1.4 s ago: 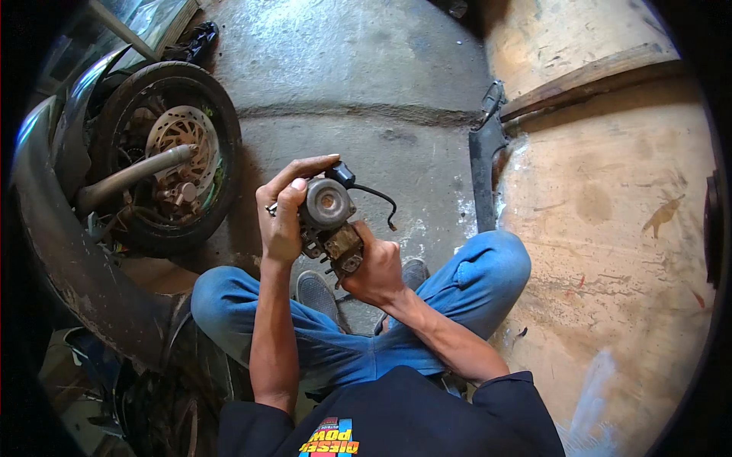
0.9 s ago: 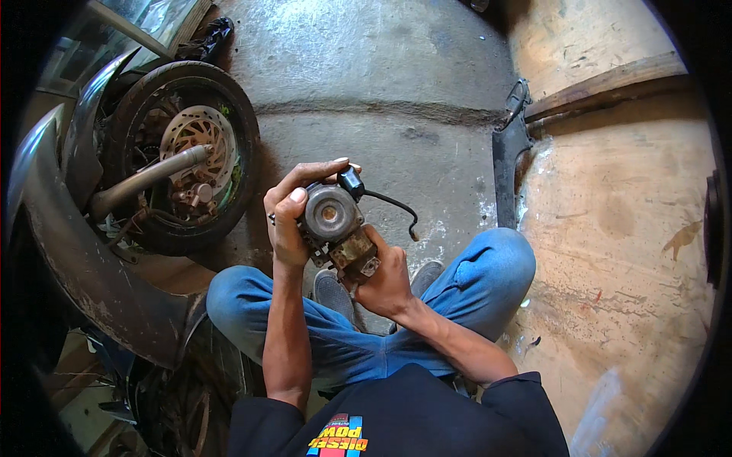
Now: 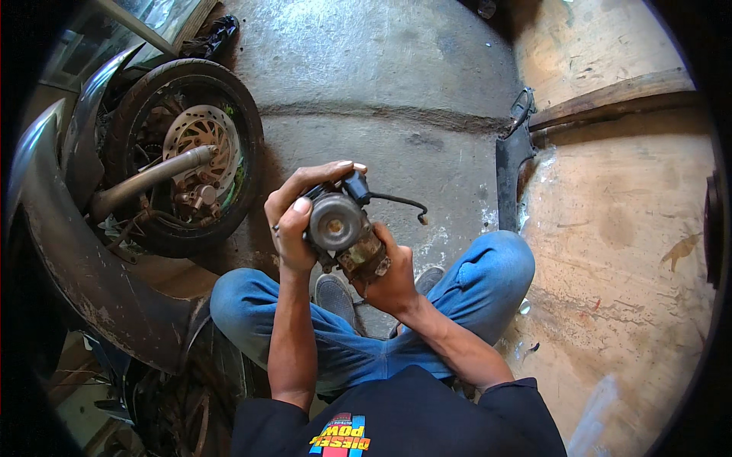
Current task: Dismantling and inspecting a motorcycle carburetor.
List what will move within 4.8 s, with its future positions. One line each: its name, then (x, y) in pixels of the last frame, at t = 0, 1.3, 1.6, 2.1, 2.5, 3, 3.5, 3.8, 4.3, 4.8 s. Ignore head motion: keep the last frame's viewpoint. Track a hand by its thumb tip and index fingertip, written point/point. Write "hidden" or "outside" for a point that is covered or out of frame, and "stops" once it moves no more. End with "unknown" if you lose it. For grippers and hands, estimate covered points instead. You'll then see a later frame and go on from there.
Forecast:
metal carburetor with intake pipe and cable: (342, 232) (307, 248) (305, 243) (312, 251) (315, 253) (301, 254) (294, 245) (284, 242) (277, 245) (290, 290)
left hand: (309, 203)/(348, 166) (232, 220)/(253, 172) (223, 225)/(245, 172) (250, 227)/(294, 181) (254, 228)/(297, 200) (237, 227)/(266, 222) (208, 226)/(270, 166) (200, 231)/(252, 167) (203, 231)/(244, 168) (203, 316)/(237, 287)
right hand: (344, 264)/(364, 232) (349, 320)/(369, 255) (344, 319)/(355, 251) (349, 307)/(357, 277) (339, 312)/(346, 292) (333, 332)/(333, 299) (354, 322)/(341, 290) (394, 254)/(347, 262) (366, 293)/(345, 275) (365, 278)/(366, 265)

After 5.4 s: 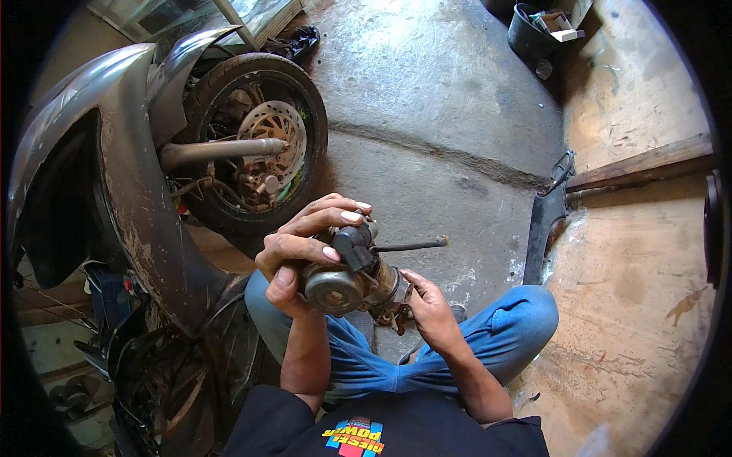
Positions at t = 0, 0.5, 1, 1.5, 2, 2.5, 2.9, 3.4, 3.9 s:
metal carburetor with intake pipe and cable: (355, 278) (345, 273) (343, 279) (358, 259) (388, 257) (403, 259) (397, 255) stops
left hand: (288, 279)/(338, 250) (271, 273)/(314, 250) (270, 285)/(316, 265) (285, 249)/(328, 229) (319, 242)/(359, 214) (353, 246)/(386, 205) (351, 242)/(377, 198) (348, 236)/(376, 194) (340, 243)/(374, 201)
right hand: (400, 281)/(385, 278) (403, 277)/(393, 270) (407, 289)/(388, 283) (424, 283)/(396, 276) (450, 264)/(422, 272) (451, 260)/(430, 262) stops

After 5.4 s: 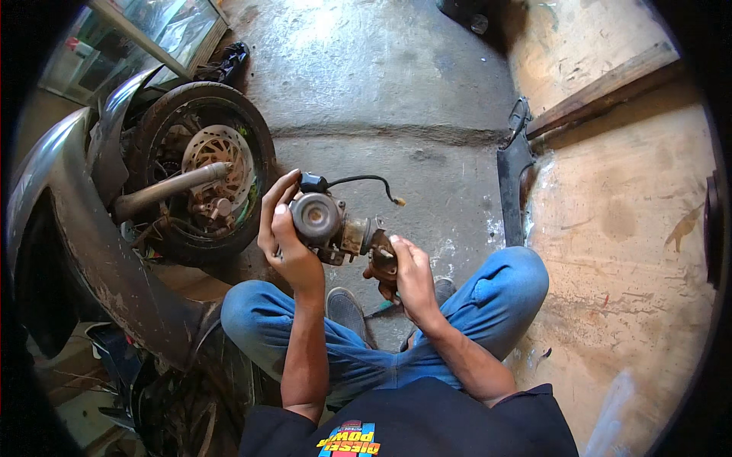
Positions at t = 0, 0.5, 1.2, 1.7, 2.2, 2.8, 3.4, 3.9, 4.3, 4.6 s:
metal carburetor with intake pipe and cable: (337, 228) (326, 235) (364, 242) (380, 234) (436, 213) (408, 206) (353, 210) (348, 219) stops
left hand: (277, 208)/(292, 175) (278, 199)/(300, 190) (322, 198)/(346, 194) (335, 201)/(331, 160) (316, 204)/(329, 160) (362, 199)/(409, 202) (318, 197)/(360, 191) (318, 207)/(358, 198) (311, 214)/(347, 207) (313, 213)/(352, 201)
right hand: (397, 234)/(377, 251) (364, 275)/(362, 279) (373, 288)/(367, 295) (367, 282)/(365, 280) (403, 253)/(406, 246) (400, 255)/(391, 259) (388, 243)/(410, 212) (368, 236)/(378, 209) (367, 234)/(373, 212) (366, 230)/(374, 206)

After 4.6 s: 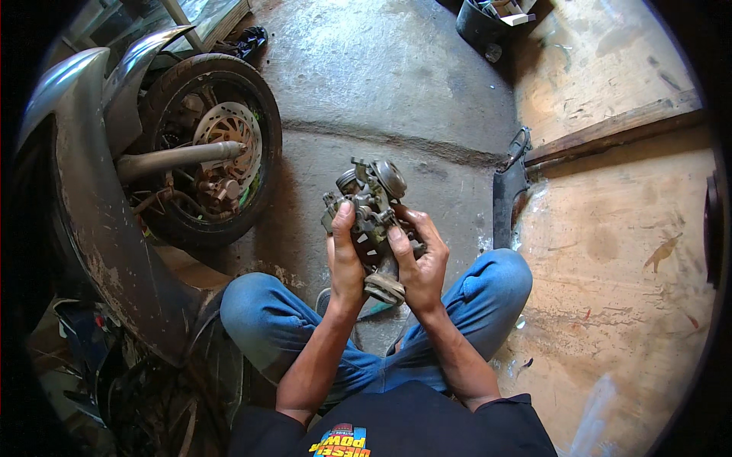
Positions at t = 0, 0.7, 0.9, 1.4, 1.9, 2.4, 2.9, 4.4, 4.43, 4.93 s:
metal carburetor with intake pipe and cable: (371, 217) (339, 209) (343, 205) (320, 212) (319, 215) (354, 206) (360, 205) (347, 204) (342, 203) (341, 202)
green-handled screwdriver: (374, 308) (374, 308) (388, 303) (377, 298) (430, 239) (429, 234) (360, 366) (405, 234) (407, 218) (401, 224)
left hand: (343, 207)/(379, 201) (296, 198)/(348, 192) (301, 197)/(351, 190) (296, 205)/(326, 204) (293, 206)/(333, 209) (338, 197)/(333, 196) (352, 193)/(330, 192) (328, 199)/(321, 193) (325, 196)/(321, 190) (310, 203)/(346, 201)
right hand: (393, 230)/(398, 209) (356, 308)/(370, 302) (362, 305)/(371, 302) (364, 304)/(370, 298) (422, 243)/(425, 242) (470, 245)/(475, 233) (423, 324)/(442, 308) (442, 256)/(458, 260) (443, 257)/(460, 261) (433, 321)/(450, 308)

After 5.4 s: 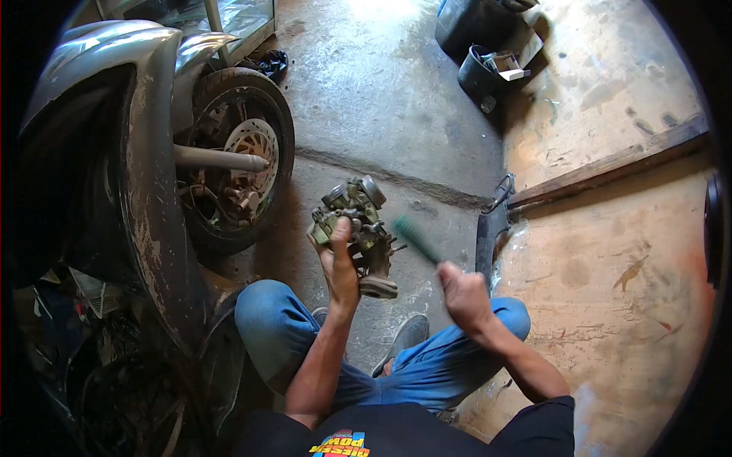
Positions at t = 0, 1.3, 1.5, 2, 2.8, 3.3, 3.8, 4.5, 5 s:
metal carburetor with intake pipe and cable: (357, 228) (370, 240) (373, 247) (368, 260) (361, 260) (389, 251) (399, 257) (392, 273) (394, 280)
green-handled screwdriver: (421, 244) (504, 214) (496, 206) (500, 199) (482, 199) (483, 197) (487, 199) (482, 201) (479, 202)
left hand: (352, 224)/(357, 222) (319, 238)/(387, 224) (321, 239)/(392, 223) (339, 253)/(409, 262) (342, 249)/(404, 231) (339, 239)/(409, 244) (362, 240)/(396, 236) (327, 254)/(398, 259) (325, 254)/(418, 262)
right hand: (435, 317)/(446, 317) (501, 248)/(492, 228) (500, 238)/(490, 219) (506, 230)/(490, 215) (492, 230)/(476, 218) (493, 228)/(475, 217) (495, 231)/(480, 218) (494, 232)/(477, 220) (491, 234)/(474, 222)

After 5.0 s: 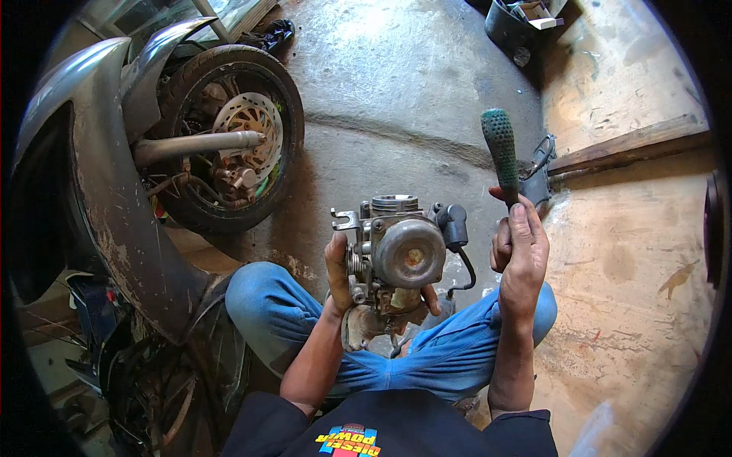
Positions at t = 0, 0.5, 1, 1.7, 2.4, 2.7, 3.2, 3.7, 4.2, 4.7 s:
metal carburetor with intake pipe and cable: (392, 260) (376, 266) (388, 272) (405, 256) (397, 245) (386, 233) (394, 240) (390, 255) (422, 249) (426, 254)
green-handled screwdriver: (504, 163) (484, 170) (467, 176) hidden hidden hidden hidden hidden hidden hidden
left hand: (312, 230)/(424, 239) (326, 242)/(411, 263) (345, 247)/(395, 250) (359, 257)/(389, 214) (387, 267)/(368, 199) (369, 244)/(357, 203) (317, 240)/(372, 214) (328, 249)/(377, 232) (379, 233)/(393, 221) (398, 219)/(394, 213)

